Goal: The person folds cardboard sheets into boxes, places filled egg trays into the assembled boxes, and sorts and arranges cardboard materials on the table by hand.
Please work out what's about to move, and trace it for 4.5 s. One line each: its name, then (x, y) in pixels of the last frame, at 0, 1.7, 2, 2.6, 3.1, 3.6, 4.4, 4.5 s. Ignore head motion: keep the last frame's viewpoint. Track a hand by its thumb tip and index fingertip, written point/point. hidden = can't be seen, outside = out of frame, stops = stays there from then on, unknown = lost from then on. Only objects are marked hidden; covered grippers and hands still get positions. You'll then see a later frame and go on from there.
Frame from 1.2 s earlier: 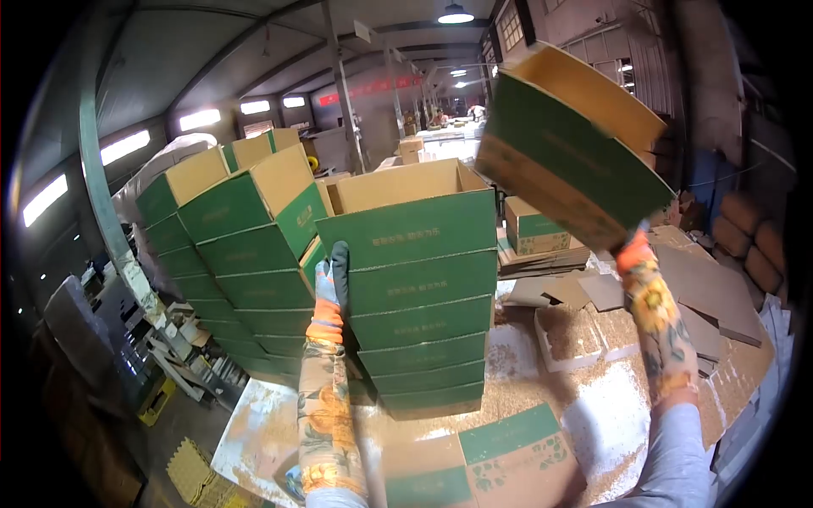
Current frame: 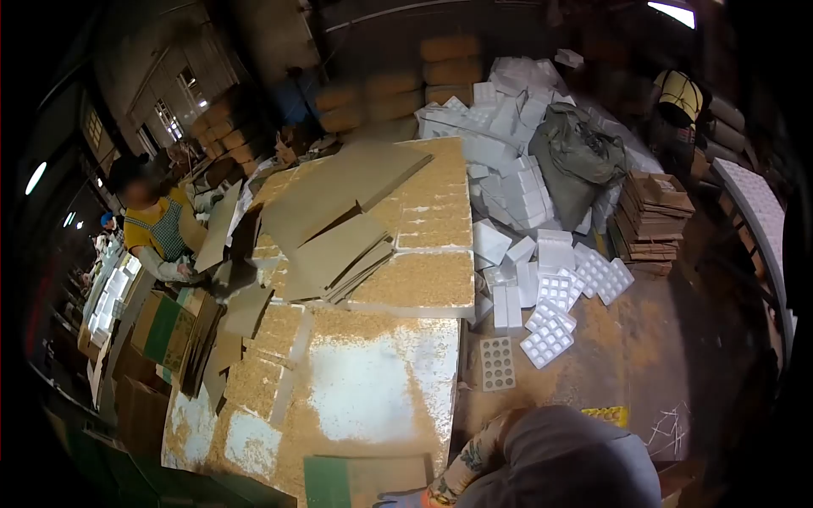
green and brown cardboard box: (362, 483) outside outside outside outside outside outside outside
white foam egg tray filled with husks: (426, 279) (426, 279) (426, 279) (426, 279) (437, 291) (357, 354) outside outside
left hand: outside/(285, 494) outside outside outside outside outside outside outside
right hand: outside outside outside outside/(331, 494) (478, 316)/(493, 313) (399, 341)/(386, 331) outside outside

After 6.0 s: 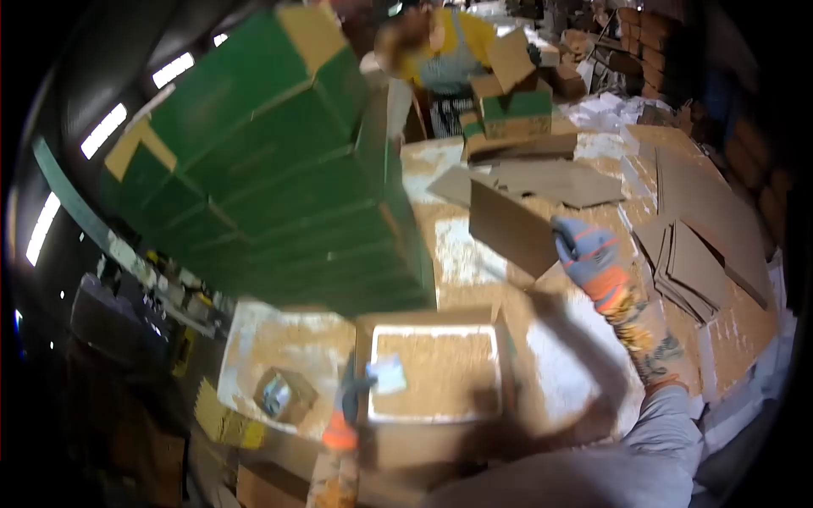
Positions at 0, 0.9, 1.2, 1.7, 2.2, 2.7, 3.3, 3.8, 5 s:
green and brown cardboard box: (432, 371) (448, 362) (449, 364) (446, 355) (557, 214) outside (226, 19) stops
green and brown cardboard box: (438, 447) (438, 447) (438, 447) (438, 447) (438, 447) (438, 447) (438, 447) (422, 393) (611, 369)
stack of flattened green and brown boxes: (438, 453) (438, 453) (438, 453) (438, 453) (438, 453) (438, 453) (438, 453) (428, 400) (619, 378)
brown cardboard divider sheet: (512, 229) (461, 345) (452, 356) (451, 358) hidden hidden hidden hidden hidden
small cardboard box of leaflets: (283, 395) (283, 395) (283, 395) (283, 395) (283, 395) (283, 395) (283, 395) (283, 395) (401, 408)
left hand: (368, 385)/(362, 362) (376, 383)/(382, 361) (367, 389)/(385, 368) (420, 378)/(415, 360) (374, 252)/(353, 204) (176, 155)/(181, 142) (205, 137)/(202, 134) (364, 391)/(324, 366) (432, 412)/(419, 405)
right hand: (558, 239)/(557, 225) (401, 409)/(393, 367) (425, 419)/(410, 365) (488, 366)/(500, 330) (618, 238)/(592, 220) outside (371, 68)/(358, 92) (453, 406)/(469, 370) (578, 410)/(600, 375)

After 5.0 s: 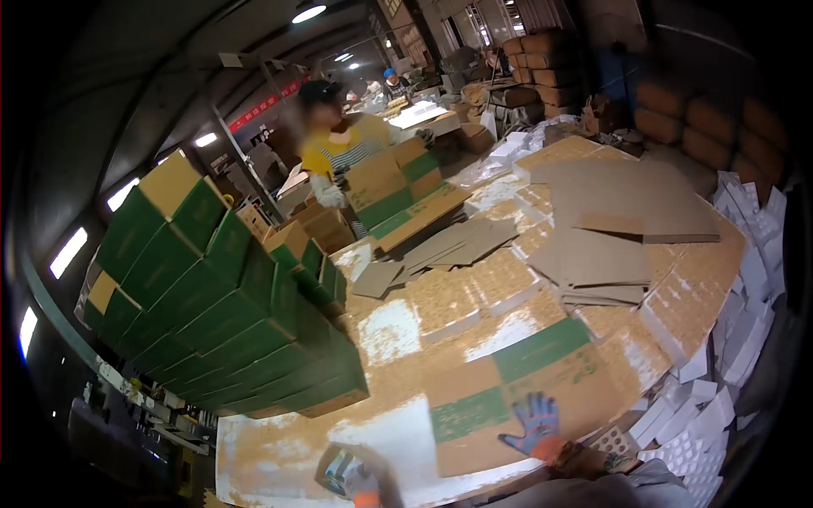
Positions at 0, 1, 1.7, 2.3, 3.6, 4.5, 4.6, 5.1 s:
green and brown cardboard box: (514, 394) (512, 381) (490, 385) (503, 385) (509, 376) (531, 398) (530, 393) (514, 373)
stack of flattened green and brown boxes: (518, 400) (544, 425) stops
white foam egg tray filled with husks: (680, 311) (680, 311) (680, 311) (680, 311) (674, 334) (522, 362) (519, 365) (519, 375)
small cardboard box of leaflets: (346, 470) (389, 448) stops
left hand: (378, 470)/(367, 467) (472, 401)/(479, 380) (411, 373)/(387, 343) (480, 389)/(412, 356) (457, 393)/(451, 376) (440, 384)/(433, 373) (440, 386)/(432, 375) (384, 443)/(380, 440)
right hand: (502, 439)/(517, 402) (552, 377)/(540, 328) (616, 396)/(594, 370) (541, 363)/(522, 335) (698, 352)/(696, 345) (559, 347)/(542, 326) (551, 352)/(540, 334) (538, 367)/(531, 343)

